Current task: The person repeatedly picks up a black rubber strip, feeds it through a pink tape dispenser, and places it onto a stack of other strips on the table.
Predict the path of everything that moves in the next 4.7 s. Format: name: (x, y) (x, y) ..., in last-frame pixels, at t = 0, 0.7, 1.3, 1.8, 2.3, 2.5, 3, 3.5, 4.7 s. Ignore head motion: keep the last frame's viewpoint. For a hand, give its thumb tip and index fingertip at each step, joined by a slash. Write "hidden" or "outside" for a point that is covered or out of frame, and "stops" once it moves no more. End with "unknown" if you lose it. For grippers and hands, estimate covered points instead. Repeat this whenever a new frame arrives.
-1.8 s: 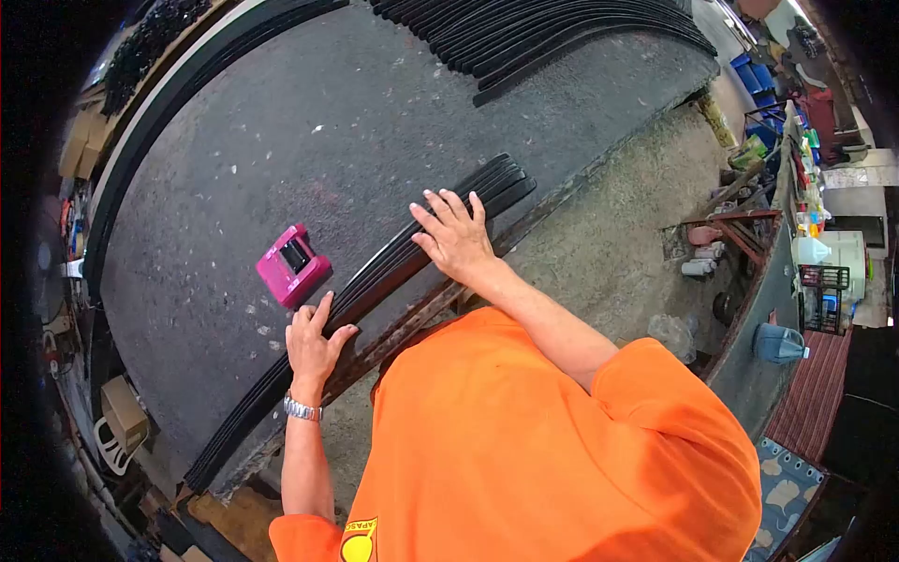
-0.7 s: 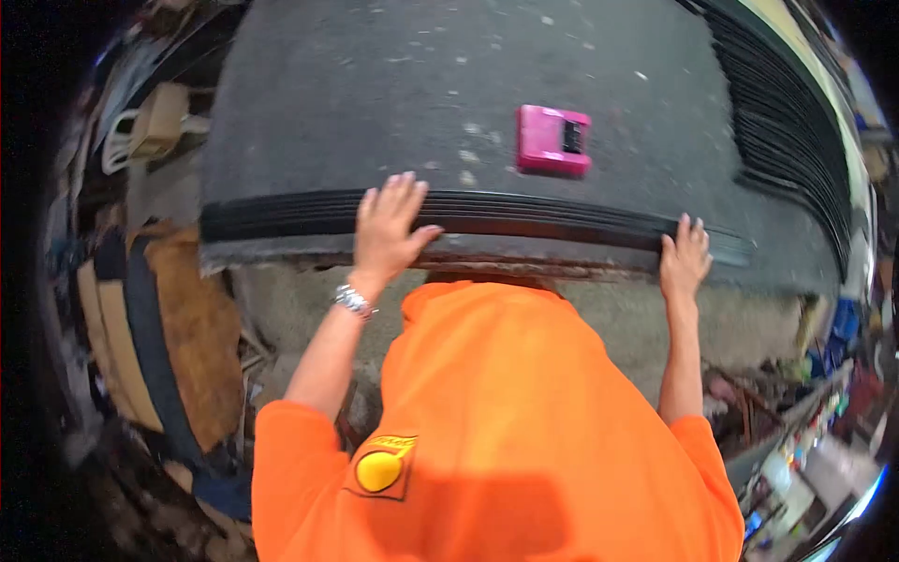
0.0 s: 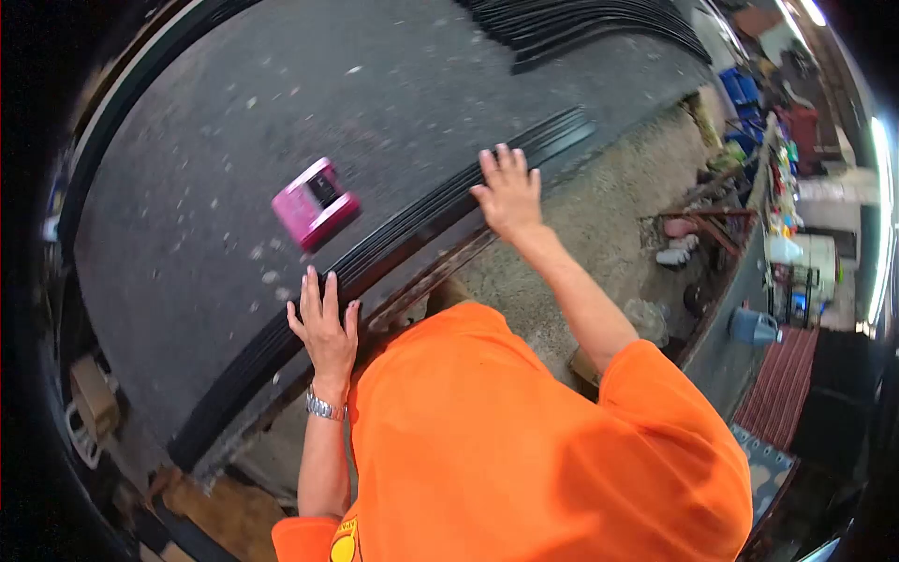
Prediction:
long black rubber strip: hidden hidden (458, 213) (409, 264) hidden hidden outside outside (138, 65)
left hand: (349, 305)/(330, 275) (372, 283)/(358, 263) (372, 291)/(362, 283) (239, 427)/(231, 426) unknown
right hand: (474, 189)/(487, 153) (586, 134)/(605, 119) (564, 161)/(566, 143) (570, 155)/(570, 147) (428, 86)/(431, 75) (404, 114)/(401, 99) (341, 159)/(330, 153) (340, 157)/(332, 154) (322, 154)/(309, 147)

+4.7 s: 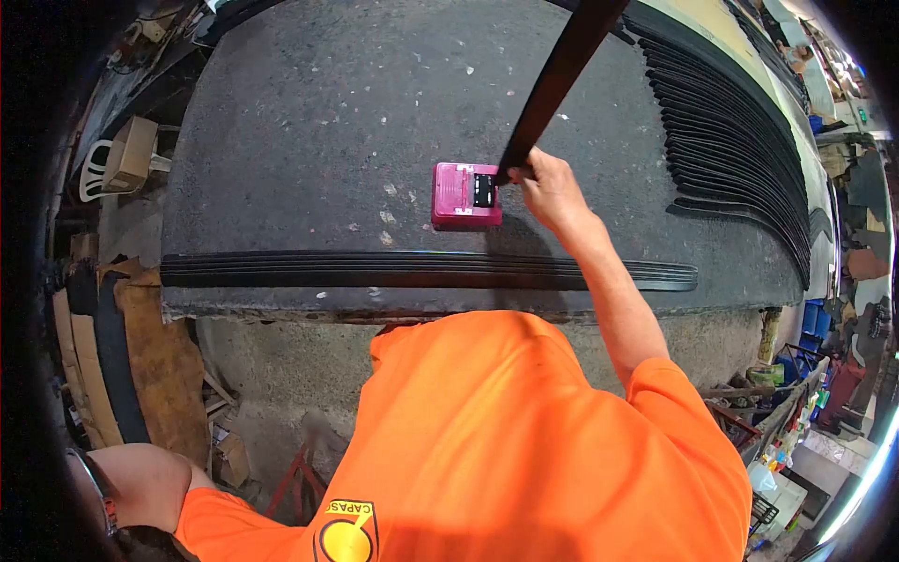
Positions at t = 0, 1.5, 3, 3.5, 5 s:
long black rubber strip: (593, 21) (305, 202) (374, 199) (505, 191) (701, 287)
right hand: (518, 169)/(512, 155) (396, 205)/(395, 194) (483, 194)/(482, 189) (652, 237)/(652, 236) (789, 430)/(794, 432)

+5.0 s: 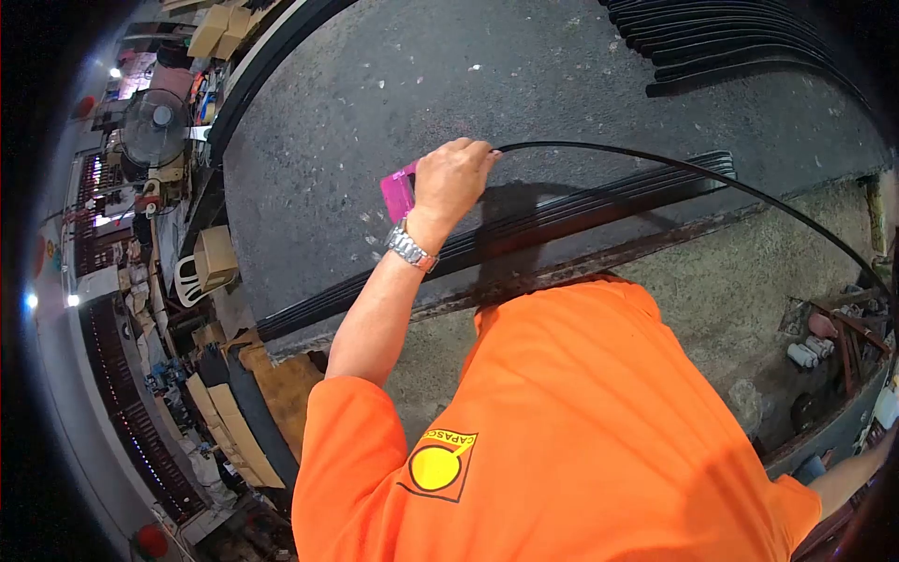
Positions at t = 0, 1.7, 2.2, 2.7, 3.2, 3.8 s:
long black rubber strip: (723, 178) hidden (380, 153) (265, 259) (296, 253) (386, 211)

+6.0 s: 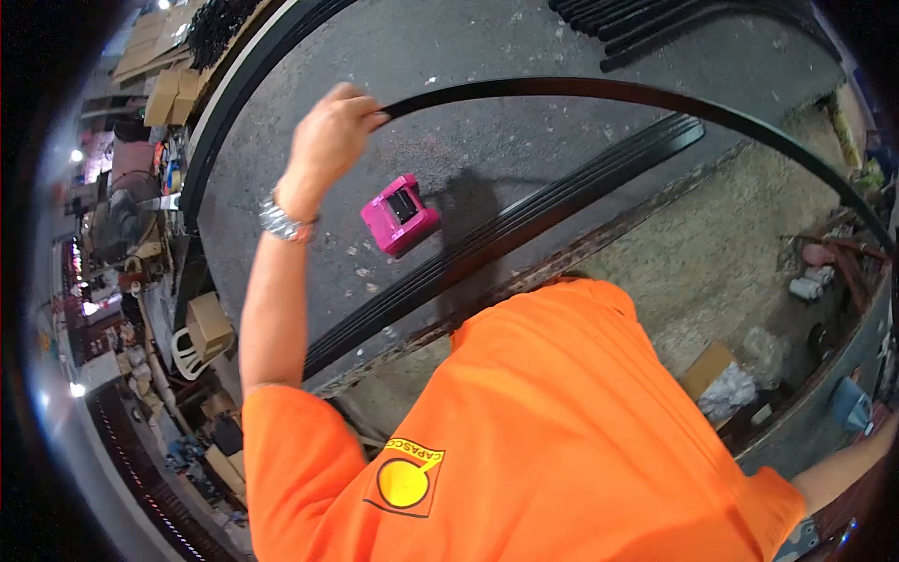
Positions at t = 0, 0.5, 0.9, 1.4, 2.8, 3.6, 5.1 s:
long black rubber strip: (688, 105) (462, 148) (369, 143) (397, 158) (397, 158) (411, 163) (398, 196)
left hand: (381, 114)/(376, 103) (190, 277)/(189, 269) (248, 354)/(251, 349) (265, 342)/(263, 341) (302, 301)/(279, 296) (362, 147)/(365, 132) (338, 180)/(337, 171)

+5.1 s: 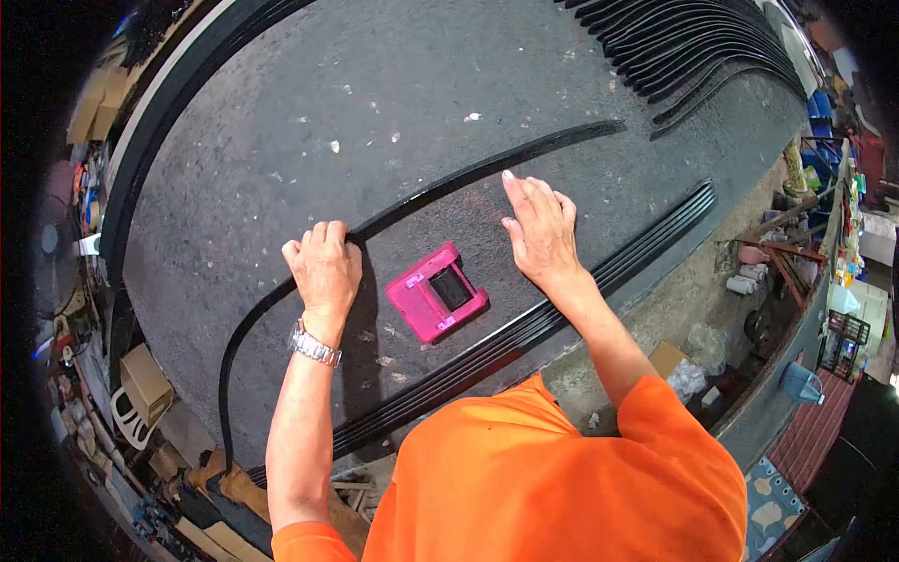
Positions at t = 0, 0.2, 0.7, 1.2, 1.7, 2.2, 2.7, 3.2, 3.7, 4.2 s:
long black rubber strip: (362, 233) (373, 230) stops
right hand: (508, 224)/(508, 176) (515, 208)/(521, 157) (498, 217)/(481, 178) (466, 220)/(450, 184) (505, 198)/(501, 157) (465, 220)/(452, 181) (508, 197)/(501, 157) (511, 196)/(503, 157) (520, 191)/(512, 153) (508, 197)/(496, 161)

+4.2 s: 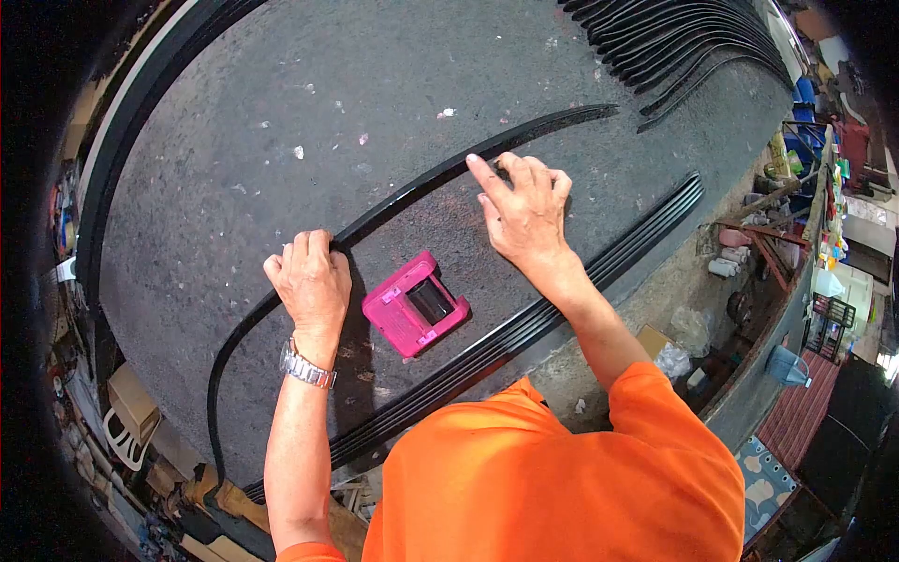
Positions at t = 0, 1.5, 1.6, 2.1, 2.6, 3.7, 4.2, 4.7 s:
long black rubber strip: (353, 232) (287, 284) (278, 291) (270, 301) (242, 338) (264, 361) stops
left hand: (326, 253)/(325, 241) (326, 251)/(322, 233) (322, 259)/(314, 229) (233, 394)/(199, 384) (216, 418)/(208, 411) (231, 433)/(226, 427) stops
right hand: (487, 200)/(474, 162) (572, 169)/(586, 134) (572, 170)/(585, 136) (523, 213)/(539, 153) (322, 406)/(292, 382) (290, 398)/(258, 372) (277, 409)/(244, 387) (287, 398)/(254, 372)

